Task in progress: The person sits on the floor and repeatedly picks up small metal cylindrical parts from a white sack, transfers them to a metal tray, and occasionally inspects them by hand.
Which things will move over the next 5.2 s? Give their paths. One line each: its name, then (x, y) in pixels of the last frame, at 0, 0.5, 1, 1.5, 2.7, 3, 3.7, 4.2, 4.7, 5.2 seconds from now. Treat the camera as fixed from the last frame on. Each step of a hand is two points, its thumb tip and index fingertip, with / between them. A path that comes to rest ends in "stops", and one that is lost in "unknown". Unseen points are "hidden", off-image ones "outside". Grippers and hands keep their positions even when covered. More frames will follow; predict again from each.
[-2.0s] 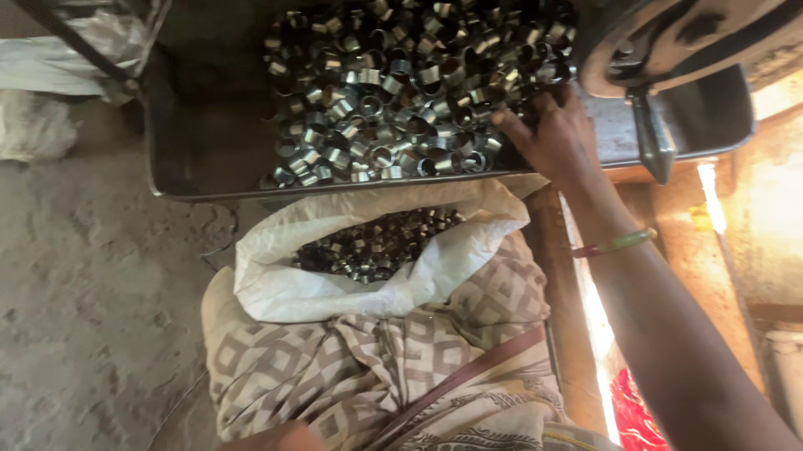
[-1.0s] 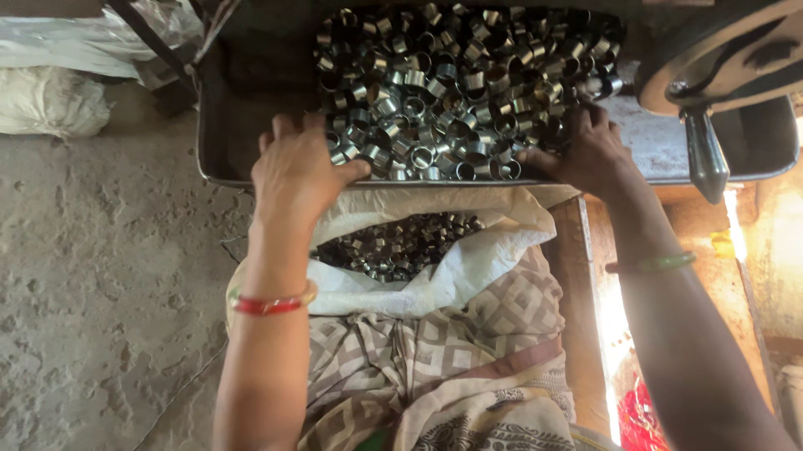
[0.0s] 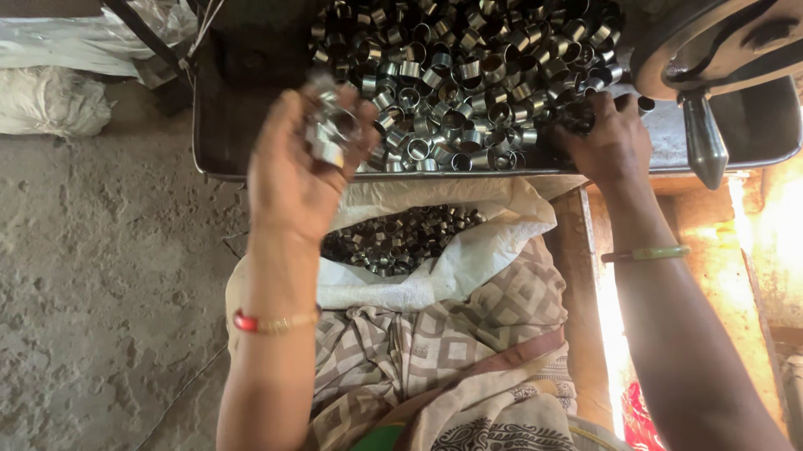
handful of shiny metal rings: (331, 123) (403, 224) hidden hidden hidden hidden hidden hidden hidden hidden
handful of shiny metal rings: (577, 118) (593, 106) (568, 159) (436, 241) (480, 250) (472, 249) (440, 268) hidden hidden hidden
left hand: (298, 96)/(327, 92) (409, 198)/(414, 196) (414, 210)/(411, 212) (411, 223)/(437, 216) (392, 227)/(405, 223) (387, 237)/(396, 230) (419, 245)/(440, 245) (371, 194)/(366, 182) (369, 157)/(321, 89) (347, 117)/(317, 86)
right hand: (554, 133)/(595, 96) (571, 124)/(626, 90) (564, 155)/(548, 133) (446, 247)/(453, 219) (516, 216)/(471, 220) (499, 216)/(462, 221) (491, 219)/(475, 213) (620, 154)/(631, 149) (590, 124)/(617, 89) (626, 90)/(630, 82)

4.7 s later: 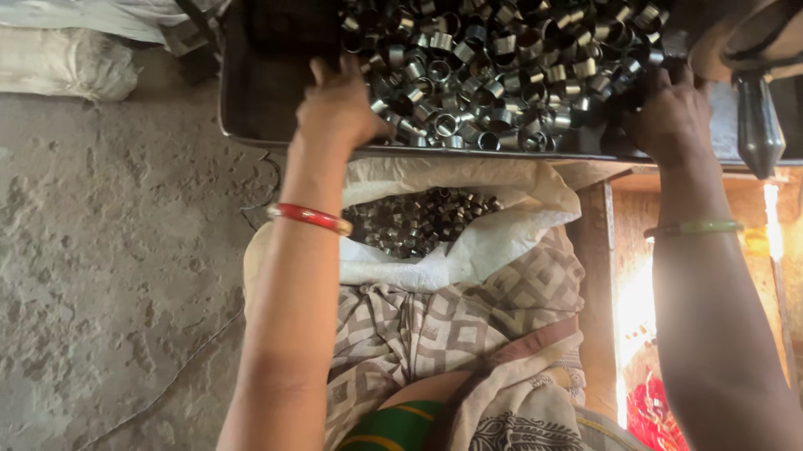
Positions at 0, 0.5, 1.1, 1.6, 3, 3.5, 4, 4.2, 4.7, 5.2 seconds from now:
handful of shiny metal rings: hidden (352, 68) (421, 128) (435, 213) hidden hidden hidden hidden hidden hidden
handful of shiny metal rings: hidden (660, 106) (616, 128) (534, 218) (448, 226) hidden hidden hidden hidden hidden
handful of shiny metal rings: hidden hidden hidden hidden hidden hidden hidden hidden (377, 87) (354, 77)
left hand: (391, 133)/(347, 61) (372, 91)/(343, 58) (402, 106)/(408, 88) (434, 189)/(438, 183) (441, 215)/(448, 206) (423, 225)/(424, 217) (422, 138)/(391, 76) (418, 136)/(386, 70) (403, 115)/(382, 78) (318, 52)/(336, 42)
right hand: (620, 115)/(652, 79) (663, 77)/(668, 70) (660, 113)/(635, 121) (552, 212)/(523, 197) (480, 230)/(468, 212) (617, 125)/(623, 99) (565, 120)/(580, 84) (573, 120)/(591, 84) (573, 119)/(612, 75) (578, 103)/(610, 77)

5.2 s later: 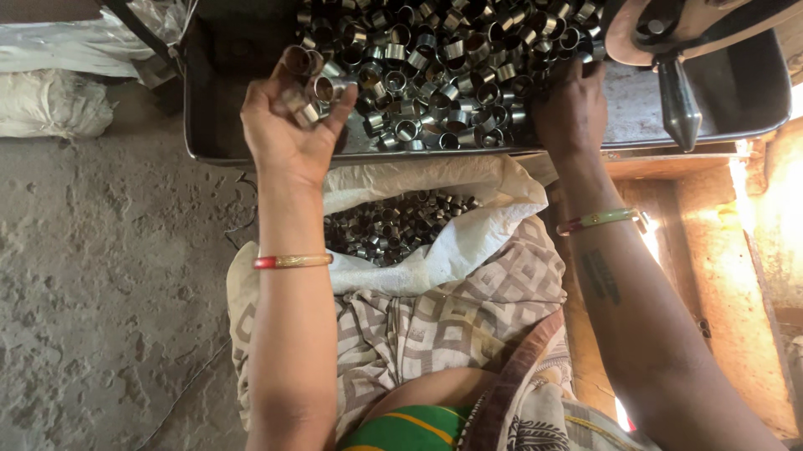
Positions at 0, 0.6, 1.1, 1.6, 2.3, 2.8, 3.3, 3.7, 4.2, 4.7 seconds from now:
handful of shiny metal rings: (314, 90) (379, 127) (409, 205) hidden hidden hidden hidden hidden hidden hidden
handful of shiny metal rings: hidden hidden hidden (565, 79) (422, 224) (402, 229) (401, 237) (395, 238) (397, 234) (407, 236)
left hand: (275, 69)/(294, 59) (378, 151)/(380, 106) (392, 224)/(398, 195) (387, 223)/(391, 206) (399, 207)/(422, 190) (390, 214)/(407, 206) (382, 210)/(407, 210) (376, 206)/(408, 211) (378, 209)/(412, 207) (387, 202)/(422, 201)
right hand: (538, 98)/(565, 71) (545, 104)/(569, 66) (551, 103)/(568, 55) (557, 95)/(580, 51) (447, 226)/(439, 203) (466, 219)/(454, 211) (432, 218)/(421, 202) (526, 110)/(552, 78) (536, 99)/(542, 91) (425, 211)/(408, 180)

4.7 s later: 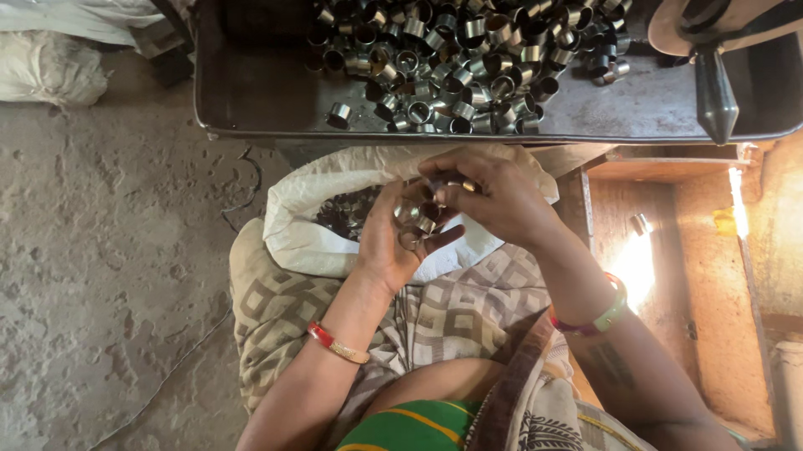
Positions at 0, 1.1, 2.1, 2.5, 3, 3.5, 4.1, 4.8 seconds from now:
handful of shiny metal rings: hidden (356, 75) (413, 196) (433, 195) hidden hidden hidden hidden
handful of shiny metal rings: hidden (600, 66) (452, 175) (463, 191) hidden hidden hidden hidden
handful of shiny metal rings: hidden hidden hidden hidden hidden hidden (606, 100) (497, 191)
handful of shiny metal rings: hidden hidden hidden hidden hidden hidden (383, 87) (403, 94)
left hand: (397, 183)/(432, 184) (390, 126)/(359, 71) (398, 158)/(420, 156) (443, 193)/(436, 165) (389, 217)/(383, 194) (424, 122)/(412, 82) (405, 129)/(394, 81) (388, 83)/(384, 69)
right hand: (439, 192)/(423, 159) (600, 70)/(605, 51) (465, 180)/(450, 143) (461, 199)/(465, 167) (570, 131)/(573, 106) (512, 133)/(550, 83) (625, 70)/(593, 76) (515, 155)/(487, 157)

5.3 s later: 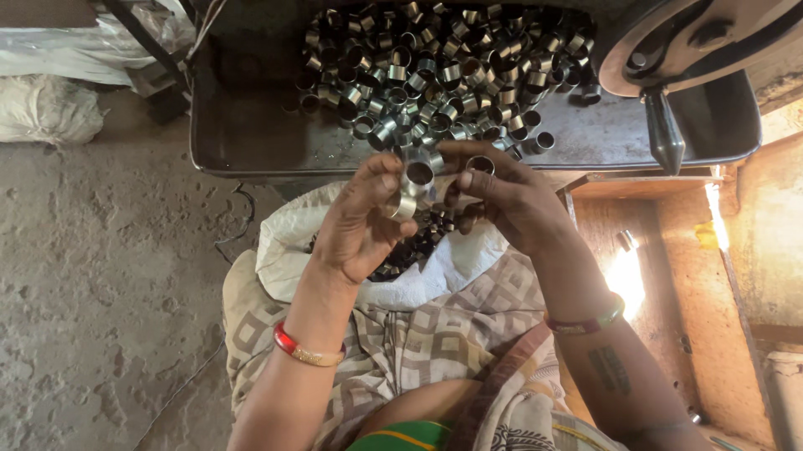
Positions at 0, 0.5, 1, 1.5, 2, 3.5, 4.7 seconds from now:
handful of shiny metal rings: (477, 170) (460, 208) (445, 228) hidden hidden hidden hidden
handful of shiny metal rings: (413, 183) (424, 223) (411, 247) (398, 227) hidden hidden hidden
handful of shiny metal rings: hidden hidden hidden hidden hidden (552, 81) (512, 248)
left hand: (393, 182)/(396, 170) (399, 218)/(408, 203) (397, 216)/(422, 225) (387, 224)/(398, 217) (378, 230)/(389, 222) (422, 220)/(439, 217) (414, 224)/(437, 217)
right hand: (466, 176)/(446, 150) (450, 212)/(436, 198) (457, 208)/(437, 192) (538, 107)/(575, 77) (483, 151)/(518, 95) (536, 91)/(556, 59) (528, 238)/(496, 215)

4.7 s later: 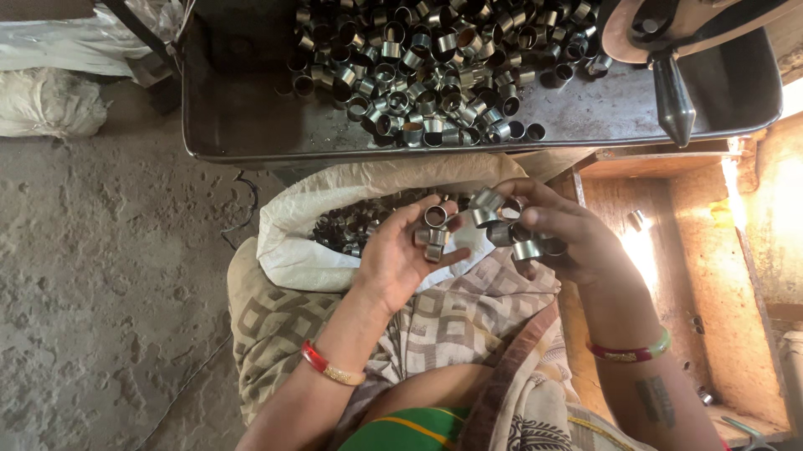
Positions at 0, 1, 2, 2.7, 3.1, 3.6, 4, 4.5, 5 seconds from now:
handful of shiny metal rings: (512, 228) (456, 240) (478, 248) (508, 239) (513, 238) (432, 238) (422, 242) (373, 228) hidden
handful of shiny metal rings: (433, 233) (436, 233) (443, 241) (425, 239) (401, 220) hidden hidden hidden hidden
left hand: (413, 206)/(437, 199) (413, 217)/(439, 215) (424, 237)/(436, 209) (405, 221)/(430, 204) (385, 205)/(401, 196) (395, 213)/(436, 216) (392, 210)/(425, 209) (383, 220)/(372, 211) (347, 211)/(361, 212)
right hand: (527, 217)/(496, 195) (444, 263)/(452, 224) (476, 226)/(451, 212) (514, 207)/(479, 196) (525, 206)/(488, 201) (480, 193)/(435, 196) (538, 169)/(495, 172) (509, 121)/(549, 80) (497, 132)/(505, 80)

